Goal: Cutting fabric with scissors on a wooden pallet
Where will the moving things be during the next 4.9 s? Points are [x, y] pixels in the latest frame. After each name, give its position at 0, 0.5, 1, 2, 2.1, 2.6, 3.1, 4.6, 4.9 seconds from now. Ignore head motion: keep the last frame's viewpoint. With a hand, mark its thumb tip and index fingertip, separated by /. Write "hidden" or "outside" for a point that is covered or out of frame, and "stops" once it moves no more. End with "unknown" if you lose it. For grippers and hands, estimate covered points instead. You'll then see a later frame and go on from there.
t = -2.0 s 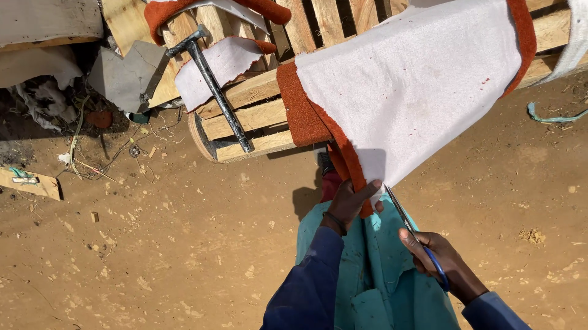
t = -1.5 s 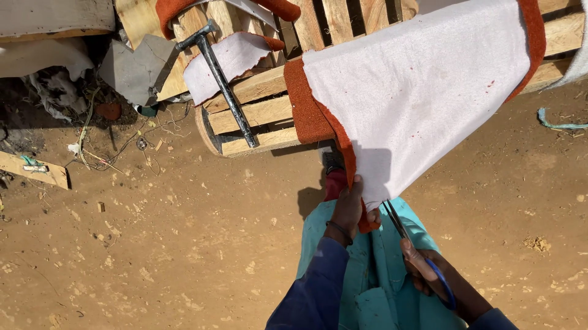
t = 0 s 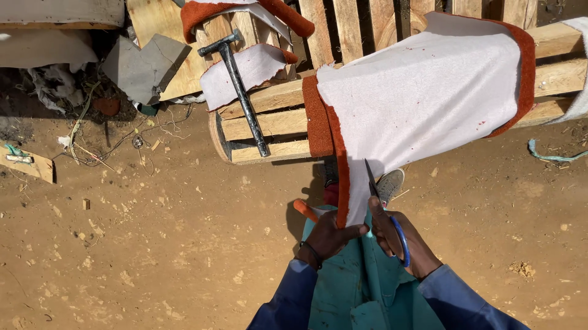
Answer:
blue-handled scissors: [381, 207] [375, 198] [368, 179] [367, 184] [368, 185] [369, 182] [368, 188] [327, 111] [320, 78]
large rust-orange fabric with white backing: [418, 99] [418, 90] [408, 102] [400, 100] [400, 100] [399, 96] [389, 91] [370, 71] [364, 51]
left hand: [366, 228]/[345, 233] [354, 233]/[345, 230] [338, 236]/[327, 236] [357, 153]/[345, 160] [357, 154]/[350, 162] [366, 148]/[359, 168] [357, 172]/[330, 188] [331, 157]/[323, 180] [318, 141]/[310, 166]
right hand: [372, 198]/[383, 226] [364, 192]/[383, 222] [358, 169]/[373, 205] [355, 177]/[369, 219] [357, 177]/[373, 218] [355, 176]/[376, 212] [354, 184]/[383, 213] [312, 108]/[337, 138] [300, 73]/[323, 106]

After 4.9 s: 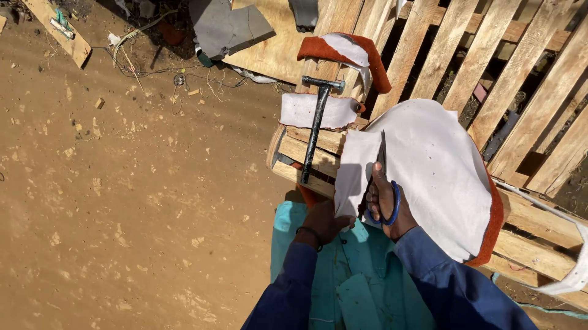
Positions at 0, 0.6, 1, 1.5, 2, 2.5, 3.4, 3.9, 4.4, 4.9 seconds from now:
blue-handled scissors: [385, 174] [406, 129] [386, 159] [364, 179] [353, 170] [346, 164] [316, 207] [321, 197] [306, 181] [296, 170]
large rust-orange fabric with white backing: [427, 176] [437, 166] [431, 166] [409, 170] [403, 176] [402, 176] [386, 176] [380, 171] [376, 168] [373, 165]
left hand: [356, 215]/[337, 226] [367, 195]/[348, 184] [362, 187]/[345, 163] [334, 108]/[331, 128] [323, 112]/[319, 134] [318, 123]/[318, 133] [320, 159]/[306, 120] [300, 148]/[290, 147] [267, 131]/[286, 156] [258, 132]/[279, 160]
right hand: [373, 163]/[374, 193] [402, 113]/[394, 148] [375, 156]/[379, 183] [353, 178]/[360, 209] [347, 164]/[352, 202] [341, 156]/[341, 190] [303, 200]/[329, 227] [307, 190]/[329, 216] [297, 171]/[306, 204] [289, 160]/[298, 194]

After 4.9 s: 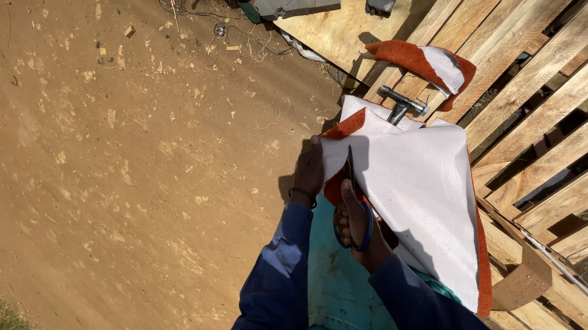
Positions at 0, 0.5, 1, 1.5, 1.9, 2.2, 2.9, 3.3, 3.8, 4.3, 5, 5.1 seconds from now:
blue-handled scissors: [352, 191] [349, 186] [344, 188] [347, 172] [354, 144] [355, 140] [370, 121] [456, 86] [437, 213] [502, 277] outside outside
large rust-orange fabric with white backing: [415, 191] [419, 192] [417, 191] [418, 188] [423, 185] [424, 185] [431, 179] [412, 174] [412, 174] [411, 196] [506, 258] [522, 273]
long orange and white fabric strip: hidden hidden hidden hidden hidden hidden hidden [334, 158] [352, 153] [365, 115] stops
left hand: [317, 135]/[327, 166] [344, 144]/[326, 148] [325, 102]/[332, 114] [324, 88]/[331, 99] [325, 92]/[337, 103] [322, 93]/[332, 115] [335, 82]/[335, 110] [322, 112]/[328, 138] [360, 122]/[361, 116] [405, 225]/[400, 220] [525, 270]/[483, 225] [568, 274]/[521, 224]
right hand: [347, 179]/[346, 215] [337, 170]/[337, 208] [337, 188]/[335, 214] [341, 164]/[336, 204] [350, 130]/[336, 169] [357, 115]/[338, 155] [370, 106]/[357, 146] [451, 70]/[433, 119] [430, 221]/[444, 230] [486, 278]/[502, 296] outside outside

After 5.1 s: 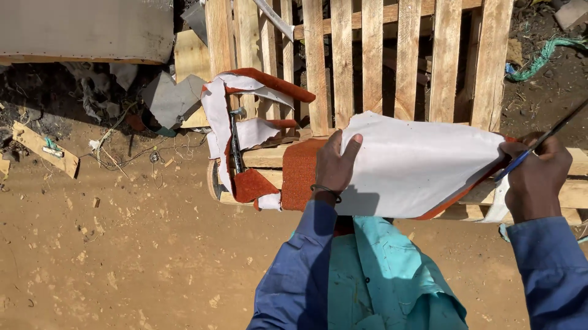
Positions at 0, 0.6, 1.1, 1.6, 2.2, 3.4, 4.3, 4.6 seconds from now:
blue-handled scissors: [533, 147] [459, 175] [442, 209] [439, 204] [444, 185] [466, 221] [355, 310] [350, 308]
large rust-orange fabric with white backing: [418, 165] [385, 149] [383, 161] [379, 182] [388, 170] [398, 167] [395, 177] [393, 174]
left hand: [358, 138]/[341, 131] [335, 171]/[322, 159] [336, 225]/[328, 206] [341, 260]/[347, 237] [328, 181]/[316, 162] [345, 242]/[344, 232] [334, 252]/[338, 240] [326, 252]/[335, 232]
right hand: [500, 146]/[523, 146] [444, 184]/[459, 191] [426, 218]/[439, 229] [426, 212]/[437, 222] [425, 191]/[442, 209] [444, 222]/[460, 239] [347, 311]/outside [343, 301]/outside

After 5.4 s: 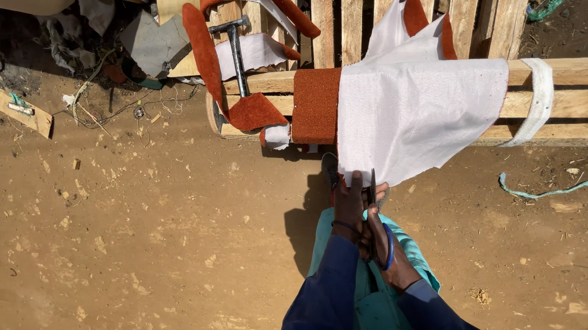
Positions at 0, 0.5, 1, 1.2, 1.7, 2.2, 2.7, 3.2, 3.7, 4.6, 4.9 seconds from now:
blue-handled scissors: [375, 209] [378, 210] [381, 189] [379, 182] [381, 167] [380, 161] [381, 148] [375, 134] [377, 142] [389, 152] [388, 153]
large rust-orange fabric with white backing: [413, 108] [415, 106] [417, 106] [417, 105] [417, 104] [415, 98] [416, 98] [415, 94] [415, 91] [421, 76] [423, 69]
left hand: [357, 171]/[368, 172] [358, 180]/[364, 174] [352, 182]/[358, 183] [350, 186]/[353, 191] [351, 190]/[355, 195] [349, 197]/[351, 203] [341, 203]/[346, 209] [335, 206]/[336, 212] [337, 215]/[322, 218] [383, 127]/[371, 127] [395, 114]/[386, 124]
right hand: [373, 206]/[366, 234] [371, 205]/[358, 216] [371, 182]/[373, 213] [368, 179]/[369, 204] [371, 161]/[371, 195] [368, 153]/[372, 188] [373, 140]/[383, 172] [368, 127]/[383, 159] [367, 135]/[380, 164] [377, 145]/[385, 176] [378, 145]/[380, 180]

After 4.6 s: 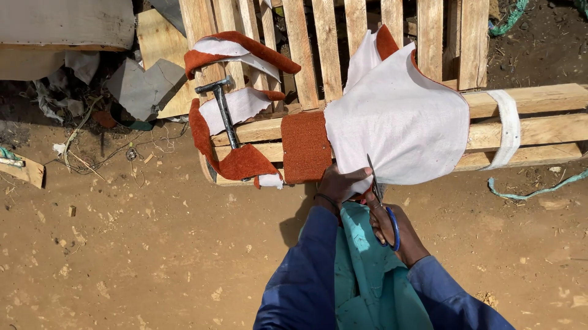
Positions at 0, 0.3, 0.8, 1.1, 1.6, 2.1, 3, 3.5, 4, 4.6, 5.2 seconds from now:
blue-handled scissors: [379, 197] [377, 200] [376, 203] [375, 199] [371, 179] [372, 170] [379, 155] [383, 170] [449, 164] [496, 144] [413, 222]
large rust-orange fabric with white backing: [400, 119] [400, 119] [396, 120] [394, 123] [394, 123] [396, 126] [398, 123] [398, 115] [387, 119] [401, 126] [408, 129]
left hand: [371, 168]/[359, 167] [380, 163]/[372, 169] [363, 185]/[368, 172] [366, 190]/[363, 196] [362, 206]/[358, 204] [362, 216]/[357, 211] [355, 218]/[339, 208] [368, 129]/[336, 133] [364, 163]/[364, 164] [363, 156]/[354, 162] [375, 181]/[369, 180]
right hand: [366, 192]/[378, 219] [367, 194]/[373, 225] [365, 198]/[384, 224] [366, 192]/[375, 223] [361, 171]/[369, 204] [360, 162]/[373, 193] [368, 146]/[378, 177] [371, 161]/[383, 193] [429, 168]/[450, 192] [469, 161]/[474, 160] [399, 222]/[424, 250]

